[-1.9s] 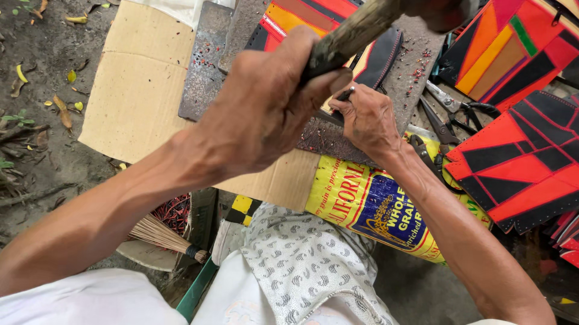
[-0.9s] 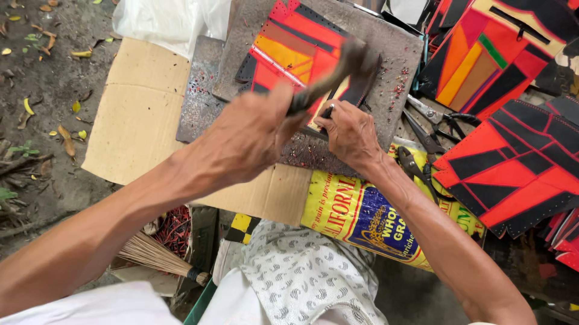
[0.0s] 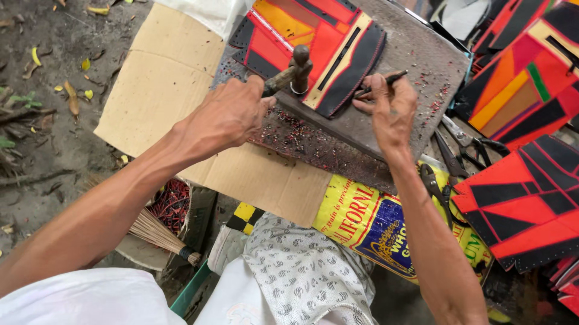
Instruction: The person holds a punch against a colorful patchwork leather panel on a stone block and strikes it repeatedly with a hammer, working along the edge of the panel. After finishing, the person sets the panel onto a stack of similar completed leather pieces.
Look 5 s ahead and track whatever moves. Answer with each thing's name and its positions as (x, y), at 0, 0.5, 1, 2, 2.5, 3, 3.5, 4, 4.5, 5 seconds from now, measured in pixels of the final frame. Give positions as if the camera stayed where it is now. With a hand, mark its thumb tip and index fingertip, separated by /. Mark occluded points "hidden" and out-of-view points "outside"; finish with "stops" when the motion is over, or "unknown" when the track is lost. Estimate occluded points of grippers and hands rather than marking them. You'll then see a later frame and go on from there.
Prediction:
ball-peen hammer: (279, 81) (284, 86) (284, 86) (312, 71) (314, 89) (324, 17) (286, 87) (286, 91) (286, 93) (305, 71)
metal hole punch: (382, 83) (348, 93) (343, 96) (337, 95) (334, 95) (331, 95) (331, 94) (345, 92) (343, 95) (340, 98)
left hand: (274, 100)/(251, 102) (281, 105)/(259, 106) (279, 106)/(257, 106) (303, 98)/(280, 94) (310, 101)/(287, 90) (320, 46)/(295, 50) (273, 108)/(259, 113) (276, 115)/(256, 112) (277, 115)/(256, 113) (297, 93)/(272, 92)
right hand: (379, 75)/(374, 83) (341, 92)/(338, 97) (337, 97)/(336, 98) (327, 100)/(329, 96) (323, 102)/(330, 93) (323, 102)/(328, 99) (327, 103)/(328, 97) (342, 93)/(342, 97) (336, 96)/(338, 98) (331, 105)/(335, 104)

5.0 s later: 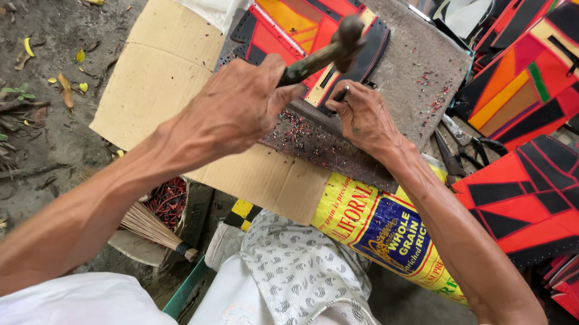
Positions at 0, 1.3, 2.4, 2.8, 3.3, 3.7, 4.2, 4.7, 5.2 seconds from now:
ball-peen hammer: (306, 67) (342, 10) (307, 60) (307, 70) (292, 53) (298, 33) outside (328, 44) (339, 53)
metal hole punch: (340, 95) (338, 94) (380, 97) (381, 81) (364, 82) (351, 69) hidden hidden hidden
patchwork leather panel: (308, 38) (308, 38) (302, 42) (292, 33) (291, 35) (294, 18) (375, 97) (486, 202) (493, 206)
stack of red and black leather panels: (525, 199) (525, 199) (525, 199) (525, 199) (525, 199) (525, 199) (525, 199) (525, 199) (546, 195)
left hand: (297, 89)/(271, 87) (328, 52)/(301, 51) (301, 88)/(292, 81) (320, 108)/(310, 80) (302, 80)/(297, 63) (297, 61)/(292, 49) (344, 35)/outside (315, 65)/(304, 41) (473, 176)/(484, 143)
right hand: (331, 102)/(335, 101) (328, 101)/(336, 102) (386, 82)/(372, 86) (391, 60)/(377, 78) (372, 66)/(366, 68) (366, 52)/(349, 43) (417, 112)/(428, 87) (510, 221)/(524, 236) (502, 232)/(526, 249)

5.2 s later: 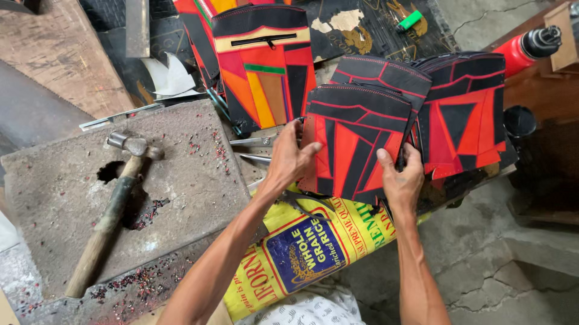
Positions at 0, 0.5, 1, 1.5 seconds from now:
patchwork leather panel: (355, 144) (358, 131) (399, 151) (458, 123)
stack of red and black leather panels: (378, 97) (392, 83) (396, 120) (429, 108)
left hand: (322, 141)/(304, 113) (318, 143)/(306, 85) (358, 161)/(349, 118) (435, 137)/(395, 114)
right hand: (382, 148)/(407, 141) (391, 165)/(397, 142) (411, 165)/(434, 140) (522, 76)/(516, 92)

